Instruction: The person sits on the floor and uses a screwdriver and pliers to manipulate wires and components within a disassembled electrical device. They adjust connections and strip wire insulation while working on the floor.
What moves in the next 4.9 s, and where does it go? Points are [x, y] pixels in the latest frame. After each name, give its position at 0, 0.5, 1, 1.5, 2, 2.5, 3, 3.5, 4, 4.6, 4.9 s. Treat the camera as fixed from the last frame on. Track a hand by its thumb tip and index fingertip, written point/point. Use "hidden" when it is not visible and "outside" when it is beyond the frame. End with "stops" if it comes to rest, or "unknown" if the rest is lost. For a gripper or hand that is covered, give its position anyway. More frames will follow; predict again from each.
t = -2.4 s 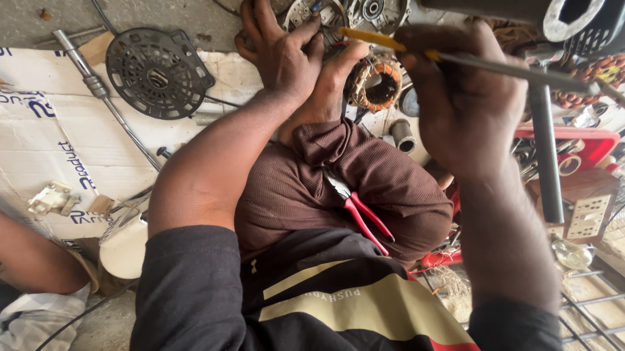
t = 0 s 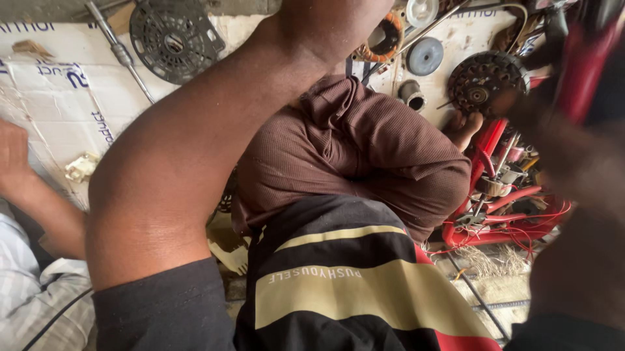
yellow-handled screwdriver: hidden hidden hidden [350, 112] [437, 142] [434, 141] [441, 137] [439, 136] stops
red-handled pliers: [584, 63] [582, 23] [370, 171] [365, 158] stops
right hand: [494, 97]/[514, 65] [494, 83]/[518, 18] [377, 200]/[377, 158] [394, 161]/[398, 133] [424, 188]/[423, 181] [423, 186]/[422, 180] [427, 184]/[427, 177] stops

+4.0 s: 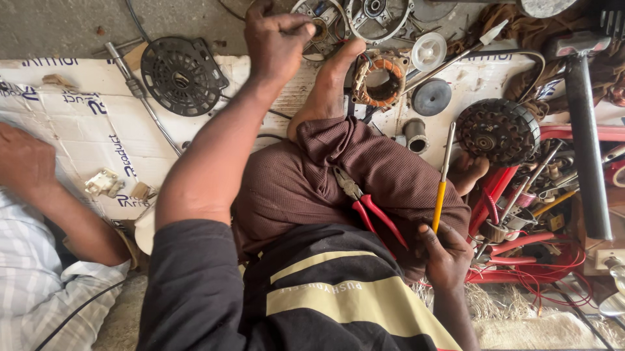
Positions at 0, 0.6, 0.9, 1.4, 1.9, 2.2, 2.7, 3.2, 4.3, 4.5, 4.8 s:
yellow-handled screwdriver: [442, 181] [443, 178] [443, 178] [445, 178] [445, 178] [444, 177] [442, 176] [329, 172] [331, 167] stops
small black star washer: hidden hidden hidden [318, 27] [318, 20] [316, 21] [321, 18] [326, 15] hidden hidden [324, 19]
left hand: [311, 27]/[306, 21] [319, 24]/[313, 20] [318, 24]/[312, 19] [316, 43]/[314, 18] [319, 34]/[310, 19] [320, 42]/[309, 12] [319, 38]/[315, 20] [324, 35]/[318, 13] [319, 33]/[314, 10] stops
right hand: [425, 230]/[427, 221] [426, 227]/[426, 220] [426, 226]/[426, 220] [426, 226]/[428, 219] [425, 227]/[426, 219] [426, 226]/[426, 219] [427, 229]/[427, 221] [366, 210]/[369, 203] [324, 44]/[321, 34] [333, 50]/[328, 38] [341, 27]/[334, 15]

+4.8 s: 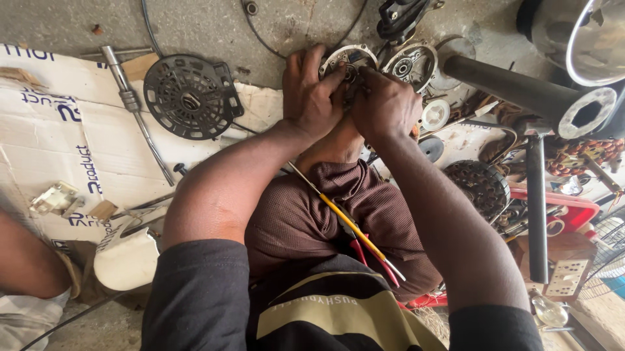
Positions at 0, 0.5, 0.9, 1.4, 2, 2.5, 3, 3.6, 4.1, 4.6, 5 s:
yellow-handled screwdriver: [345, 217] [345, 217] [345, 217] [345, 217] [345, 217] [345, 217] [345, 217] [422, 184] [414, 133] [573, 178] [510, 137]
right hand: [364, 84]/[358, 71] [356, 73]/[357, 77] [360, 77]/[354, 69] [360, 77]/[357, 66] [349, 80]/[348, 74] [351, 80]/[351, 70] [379, 177]/[377, 171] [447, 236]/[445, 209] [445, 166]/[433, 151] [546, 153]/[567, 145] [435, 109]/[462, 104]

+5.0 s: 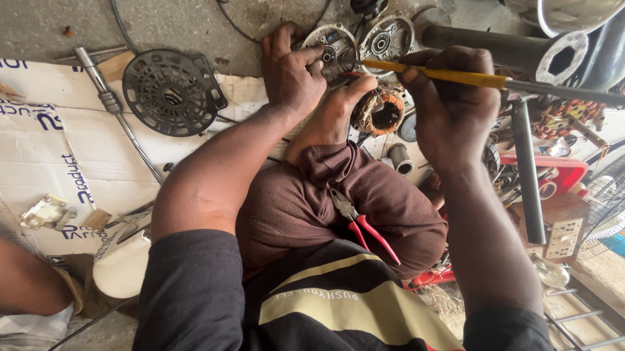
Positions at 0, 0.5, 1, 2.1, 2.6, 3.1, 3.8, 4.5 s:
yellow-handled screwdriver: [483, 81] [468, 68] [446, 69] [411, 35] [423, 50] [426, 36] [401, 74] [439, 7]
left hand: [317, 64]/[322, 51] [316, 63]/[321, 52] [313, 70]/[310, 58] [315, 65]/[308, 56] [311, 58]/[306, 56] [324, 108]/[321, 101] [295, 131]/[298, 120] [322, 31]/[313, 25]
right hand: [412, 72]/[436, 63] [402, 61]/[421, 49] [382, 59]/[391, 55] [377, 40]/[382, 35] [392, 54]/[396, 46] [382, 49]/[387, 42] [371, 82]/[372, 80] [372, 54]/[383, 38]

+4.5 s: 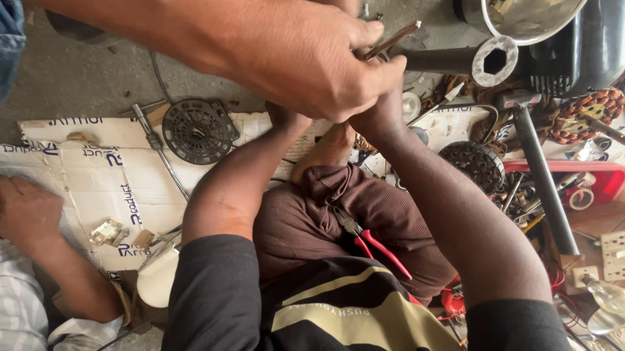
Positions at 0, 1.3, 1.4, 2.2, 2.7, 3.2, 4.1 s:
yellow-handled screwdriver: [388, 42] [288, 60] [288, 60] [288, 60] hidden hidden hidden
long yellow-handled screwdriver: [532, 223] [532, 223] [532, 223] [599, 301] [505, 180] [418, 104] [420, 91]
left hand: [315, 78]/[308, 76] [284, 85]/[282, 70] [284, 86]/[285, 71] [301, 95]/[300, 81] [315, 94]/[314, 89] [305, 89]/[293, 76] [306, 95]/[289, 79]
right hand: [342, 86]/[347, 73] [430, 210]/[434, 189] [516, 242]/[515, 229] [566, 241]/[573, 235] [502, 165]/[515, 156] [398, 98]/[407, 94] [394, 86]/[403, 87]

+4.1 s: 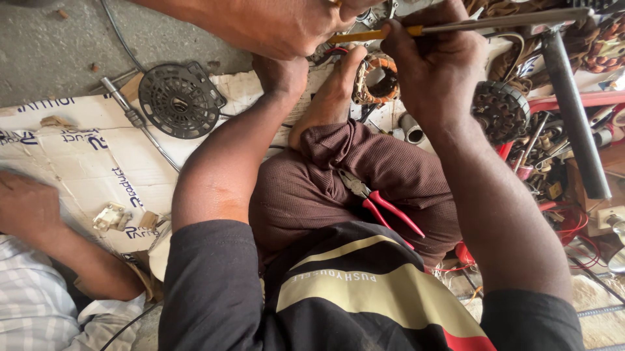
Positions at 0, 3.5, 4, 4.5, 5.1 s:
red-handled pliers: [373, 199] [501, 182] [389, 224] [364, 217] [364, 217]
long yellow-handled screwdriver: [430, 30] hidden [316, 224] [350, 237] [372, 197]
left hand: [297, 48]/[275, 31] [356, 139]/[356, 154] [291, 232]/[283, 220] [319, 230]/[315, 216] [300, 81]/[269, 75]
right hand: [395, 28]/[406, 28] [472, 232]/[495, 178] [400, 253]/[387, 217] [388, 257]/[379, 225] [404, 223]/[398, 204]

